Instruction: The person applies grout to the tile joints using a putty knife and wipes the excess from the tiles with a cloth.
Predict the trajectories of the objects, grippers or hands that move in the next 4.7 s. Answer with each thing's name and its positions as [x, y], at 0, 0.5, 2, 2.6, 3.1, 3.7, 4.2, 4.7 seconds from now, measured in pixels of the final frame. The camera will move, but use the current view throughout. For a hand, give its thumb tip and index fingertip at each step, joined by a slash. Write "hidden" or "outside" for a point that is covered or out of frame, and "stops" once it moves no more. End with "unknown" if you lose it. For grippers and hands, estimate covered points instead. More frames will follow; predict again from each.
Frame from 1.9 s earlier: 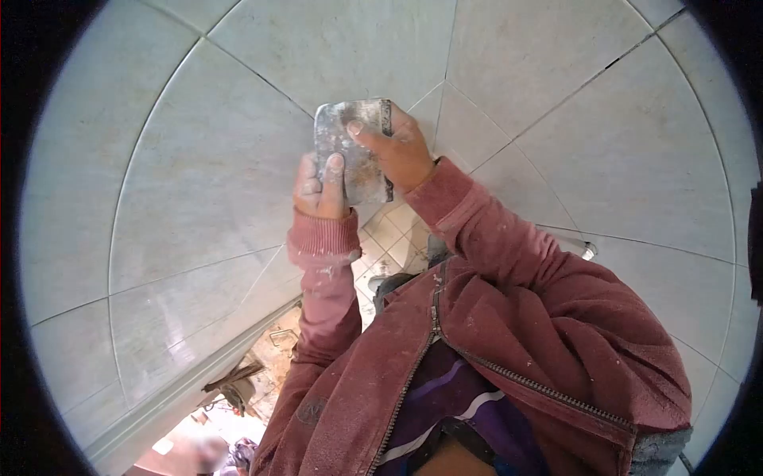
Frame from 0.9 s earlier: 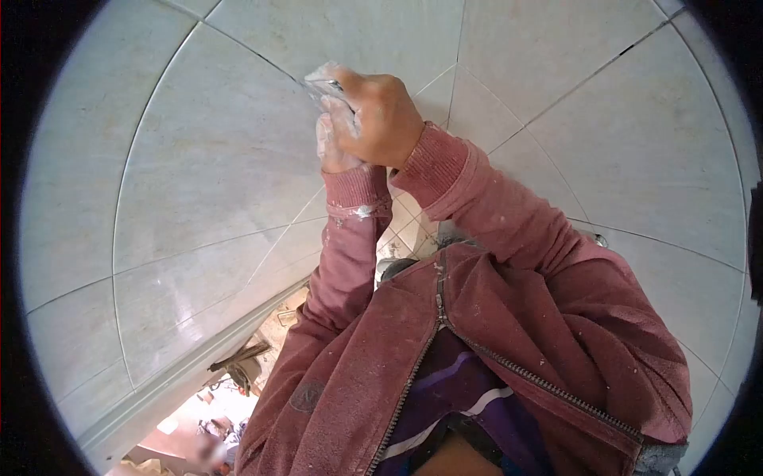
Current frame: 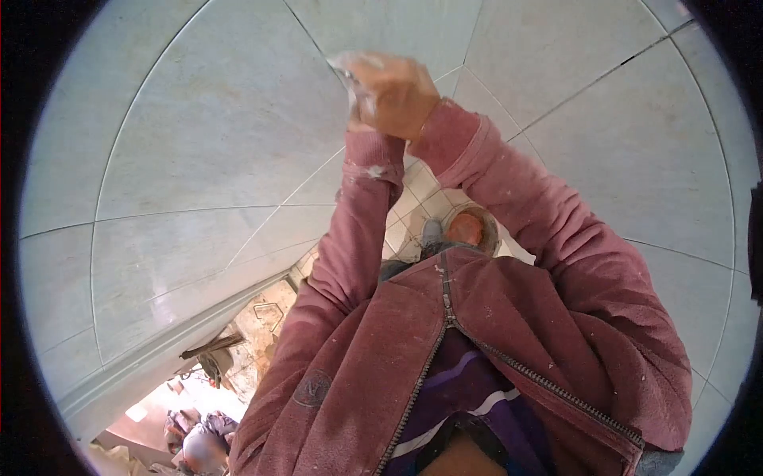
flat metal putty knife: [348, 81] [366, 109] [375, 156] [378, 157] [375, 163] [373, 157] stops
left hand: [373, 98]/[380, 84] [416, 126]/[405, 112] [369, 143]/[366, 144] [365, 139]/[362, 130] [357, 147]/[353, 147] [363, 142]/[360, 135] [363, 140]/[362, 132] [364, 133]/[362, 125]
right hand: [354, 84]/[338, 62] [374, 111]/[362, 95] [378, 138]/[374, 141] [381, 134]/[376, 132] [381, 135]/[376, 136] [380, 137]/[374, 140] [379, 135]/[377, 135] [378, 131]/[372, 130]

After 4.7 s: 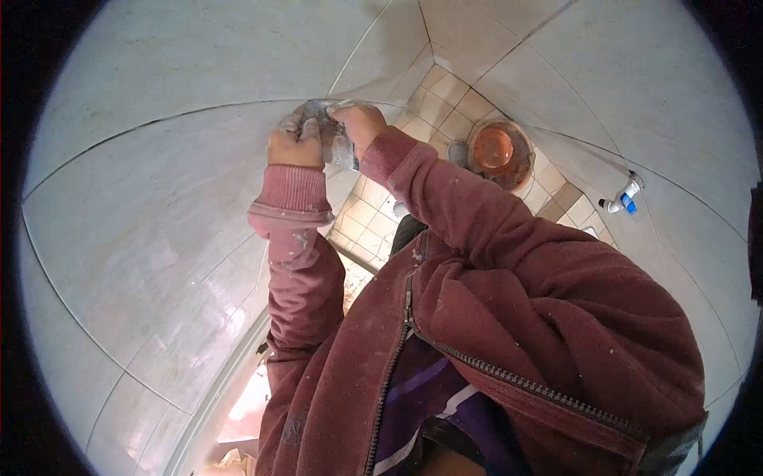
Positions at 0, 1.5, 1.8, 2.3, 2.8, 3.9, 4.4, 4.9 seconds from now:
flat metal putty knife: [333, 136] [340, 132] [337, 132] [312, 142] [213, 188] [212, 176] [354, 184] [416, 134]
left hand: [311, 123]/[308, 111] [321, 120]/[316, 114] [320, 118]/[317, 108] [288, 128]/[285, 127] [169, 191]/[180, 176] [164, 171]/[179, 153] [197, 269]/[157, 237] [366, 174]/[361, 158]
right hand: [330, 107]/[324, 108] [342, 109]/[337, 113] [341, 113]/[332, 117] [310, 108]/[298, 114] [216, 133]/[214, 130] [215, 126]/[212, 138] [337, 156]/[324, 165] [401, 102]/[400, 96]

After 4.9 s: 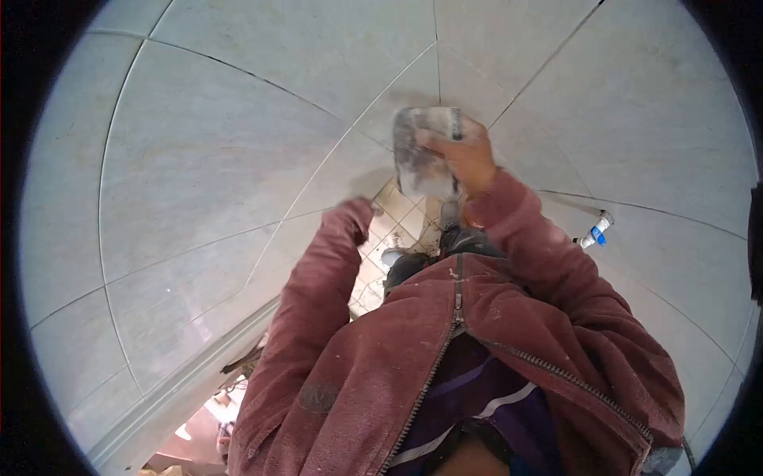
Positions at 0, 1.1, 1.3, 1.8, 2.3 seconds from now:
flat metal putty knife: [427, 151] [374, 136] [352, 122] [367, 130] [432, 89]
left hand: [370, 203]/[368, 189] [361, 277]/[351, 257] [365, 270]/[355, 249] [362, 270]/[353, 249] [224, 257]/[173, 252]
right hand: [421, 126]/[419, 123] [382, 137]/[366, 126] [364, 125]/[343, 113] [378, 145]/[370, 134] [425, 84]/[437, 72]

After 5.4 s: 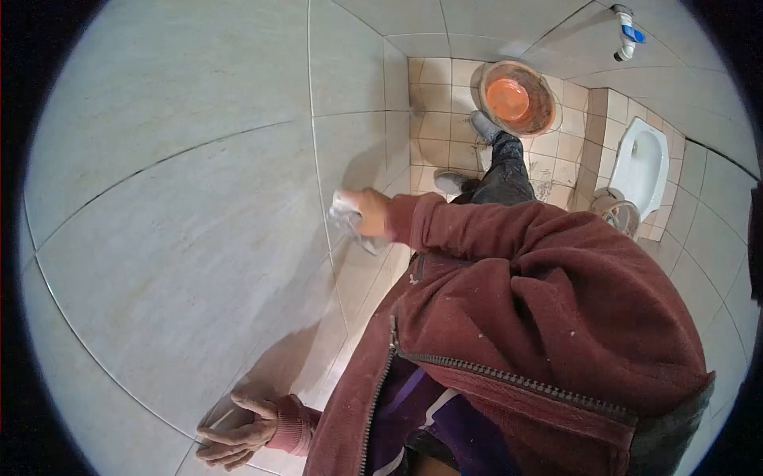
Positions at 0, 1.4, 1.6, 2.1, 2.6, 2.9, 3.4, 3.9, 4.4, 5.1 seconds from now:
flat metal putty knife: [349, 220] [350, 133] [342, 136] [342, 183] [353, 253] [365, 238] [339, 159] [337, 222] [373, 193] [335, 143]
left hand: [233, 396]/[197, 429] [333, 145]/[341, 136] [331, 148]/[338, 134] [339, 193]/[338, 176] [354, 267]/[357, 247] [355, 245]/[354, 228] [330, 174]/[338, 158] [344, 227]/[350, 211] [359, 204]/[359, 191] [332, 155]/[337, 144]
right hand: [343, 202]/[336, 183] [336, 128]/[340, 105] [329, 135]/[328, 109] [336, 183]/[329, 162] [348, 253]/[338, 243] [356, 235]/[356, 219] [332, 154]/[331, 135] [338, 220]/[327, 206] [363, 190]/[367, 171] [332, 137]/[328, 116]

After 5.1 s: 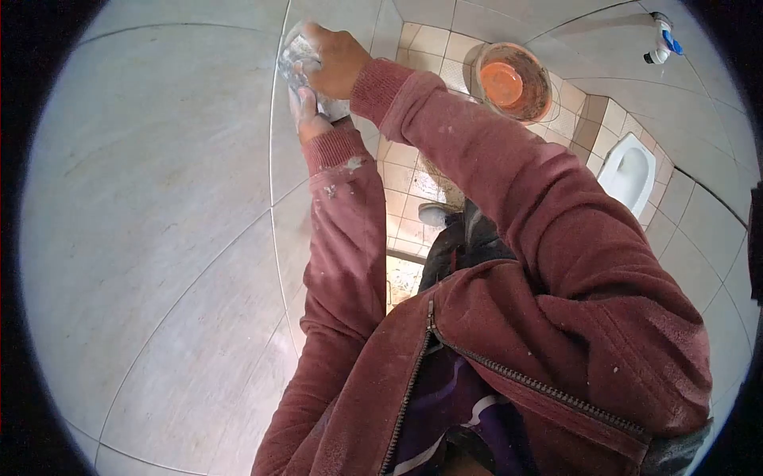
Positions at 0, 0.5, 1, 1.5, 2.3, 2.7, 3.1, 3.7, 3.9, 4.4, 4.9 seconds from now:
flat metal putty knife: [303, 71] [307, 77] [303, 116] [297, 178] [299, 133] [298, 130] [308, 107] [303, 72] [295, 148] [298, 147] [307, 65]
left hand: [296, 87]/[306, 77] [301, 90]/[303, 76] [294, 128]/[298, 115] [294, 190]/[299, 173] [294, 146]/[296, 130] [290, 144]/[297, 129] [296, 109]/[303, 95] [301, 92]/[306, 86] [327, 131]/[312, 127] [312, 158]/[315, 148] [284, 77]/[297, 68]
right hand: [301, 60]/[303, 37] [300, 65]/[306, 42] [290, 106]/[295, 83] [289, 180]/[283, 160] [286, 124]/[291, 103] [285, 124]/[292, 102] [294, 94]/[298, 76] [295, 68]/[303, 43] [287, 131]/[288, 112] [293, 136]/[293, 115] [297, 39]/[300, 24]

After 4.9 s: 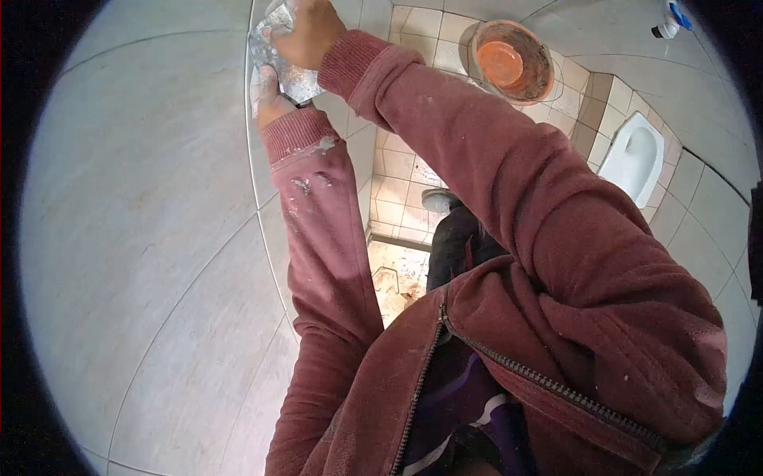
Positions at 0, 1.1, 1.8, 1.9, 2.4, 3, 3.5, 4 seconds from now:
flat metal putty knife: [283, 56] [277, 124] [279, 182] [280, 143] [287, 163] [284, 145] [286, 149] [286, 86]
left hand: [260, 72]/[274, 61] [274, 142]/[279, 125] [303, 202]/[303, 181] [282, 171]/[284, 154] [265, 181]/[264, 171] [263, 161]/[265, 154] [259, 158]/[263, 150] [263, 99]/[279, 87]
right hand: [268, 30]/[269, 14] [265, 113]/[271, 90] [268, 168]/[267, 151] [265, 144]/[267, 125] [273, 142]/[279, 129] [274, 119]/[280, 108] [269, 111]/[276, 100] [268, 51]/[265, 33]

